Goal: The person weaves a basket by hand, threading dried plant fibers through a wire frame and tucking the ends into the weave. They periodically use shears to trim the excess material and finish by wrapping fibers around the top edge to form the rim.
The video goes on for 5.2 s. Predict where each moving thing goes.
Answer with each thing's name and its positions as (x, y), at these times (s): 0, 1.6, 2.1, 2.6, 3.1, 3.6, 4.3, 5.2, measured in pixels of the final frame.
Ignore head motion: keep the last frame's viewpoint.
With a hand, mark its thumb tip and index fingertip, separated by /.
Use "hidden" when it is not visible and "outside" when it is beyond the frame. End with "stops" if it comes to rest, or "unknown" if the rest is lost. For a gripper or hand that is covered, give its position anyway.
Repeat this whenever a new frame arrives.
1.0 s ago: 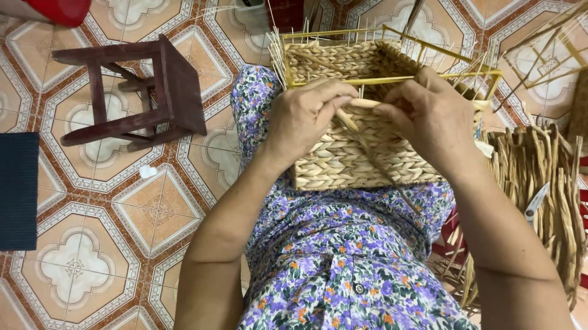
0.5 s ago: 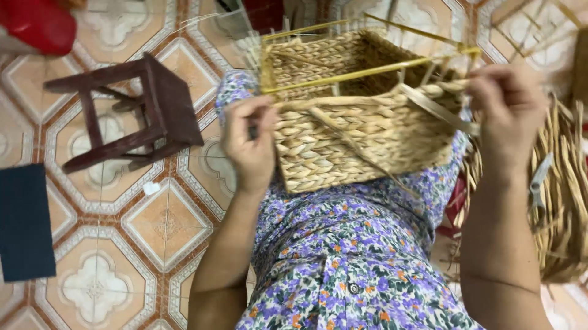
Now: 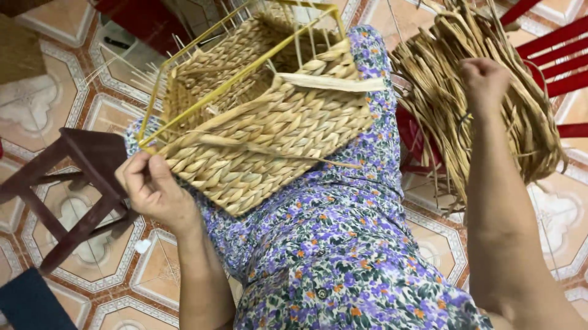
woven basket with yellow wire frame: (257, 112) (230, 127) (225, 125) (221, 129) (222, 128) (228, 125) (227, 129) (233, 128)
long dried plant fiber strand: hidden hidden (303, 115) (295, 117) (254, 132) (314, 118) (265, 142) (281, 146)
short tapered brown fiber strand: (276, 153) (258, 176) (251, 178) (244, 177) (226, 123) (162, 129) (162, 148) (264, 41)
left hand: (154, 157)/(153, 155) (192, 155)/(172, 146) (198, 160)/(187, 158) (189, 143)/(180, 145) (211, 141)/(200, 130) (216, 155)/(203, 155) (215, 159)/(200, 159) (214, 144)/(204, 139)
right hand: (465, 66)/(461, 60) (338, 160)/(334, 149) (208, 143)/(198, 126) (208, 154)/(213, 144) (226, 113)/(229, 103) (217, 136)/(205, 131) (202, 102)/(191, 113) (279, 53)/(256, 27)

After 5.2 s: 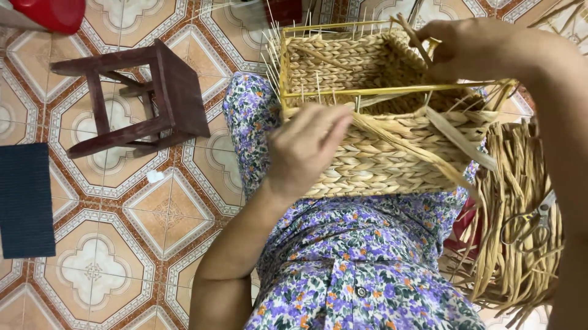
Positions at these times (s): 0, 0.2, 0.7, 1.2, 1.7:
long dried plant fiber strand: (413, 151) (415, 160) (403, 161) (364, 109) (356, 112)
short tapered brown fiber strand: (421, 53) (425, 63) (278, 85) (275, 137) (342, 189)
left hand: (349, 118)/(345, 110) (379, 121)/(371, 99) (324, 94)/(335, 105) (310, 108)/(326, 111) (368, 156)/(371, 140)
right hand: (431, 70)/(420, 37) (439, 78)/(429, 57) (395, 117)/(405, 97) (374, 110)/(387, 99) (351, 92)/(346, 77)

